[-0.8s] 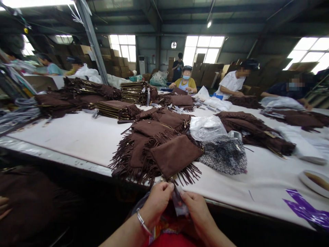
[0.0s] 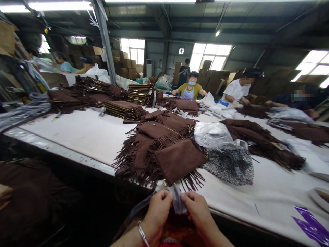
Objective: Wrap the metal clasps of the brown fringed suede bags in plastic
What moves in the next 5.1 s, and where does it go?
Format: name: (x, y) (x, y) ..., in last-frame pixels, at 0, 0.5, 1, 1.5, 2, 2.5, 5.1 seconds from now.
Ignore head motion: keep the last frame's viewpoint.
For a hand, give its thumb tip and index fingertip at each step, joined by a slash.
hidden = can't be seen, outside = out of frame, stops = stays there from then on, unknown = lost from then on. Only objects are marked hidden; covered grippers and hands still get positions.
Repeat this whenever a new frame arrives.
small clear plastic sleeve: (177, 200) (177, 199) (177, 199) (173, 194) (171, 191) (170, 192) hidden
left hand: (176, 191)/(174, 200) (178, 189)/(179, 199) (179, 188)/(179, 195) (175, 193)/(178, 196) (175, 192)/(177, 194) (172, 189)/(176, 194) unknown
right hand: (180, 192)/(181, 202) (179, 195)/(180, 204) (186, 193)/(183, 192) (176, 191)/(176, 191) (177, 193)/(176, 194) (174, 187)/(173, 190) unknown

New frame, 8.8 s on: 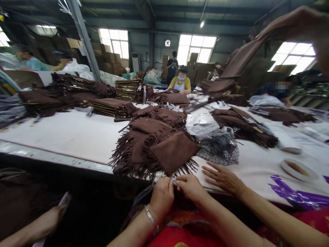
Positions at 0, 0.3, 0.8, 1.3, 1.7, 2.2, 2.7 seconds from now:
left hand: (171, 181)/(173, 187) (173, 180)/(173, 188) (172, 180)/(173, 186) (173, 180)/(174, 186) (173, 178)/(175, 185) (176, 182)/(177, 193) (178, 190)/(177, 201)

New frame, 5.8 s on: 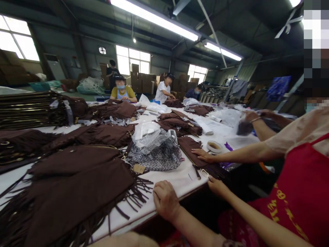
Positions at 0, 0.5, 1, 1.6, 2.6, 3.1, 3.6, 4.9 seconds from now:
brown fringed suede bag: (80, 196) (80, 196) (80, 196) (67, 211) (80, 215) (12, 239) outside (81, 187)
right hand: (157, 194)/(156, 197) (163, 188)/(162, 179) (164, 187)/(164, 177) (110, 206)/(108, 211) (107, 185)/(109, 182) (80, 237)/(99, 214) outside (124, 206)/(122, 216)

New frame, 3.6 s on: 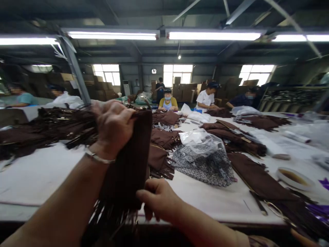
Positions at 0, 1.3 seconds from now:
brown fringed suede bag: (129, 161) (152, 168)
right hand: (140, 195)/(141, 199) (175, 196)/(172, 204)

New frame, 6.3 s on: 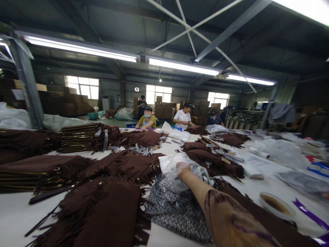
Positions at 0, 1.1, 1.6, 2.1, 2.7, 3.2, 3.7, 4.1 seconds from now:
brown fringed suede bag: (111, 216) (111, 216) (111, 216) (107, 230) outside outside outside outside
small clear plastic sleeve: hidden hidden hidden (172, 217) outside outside outside outside

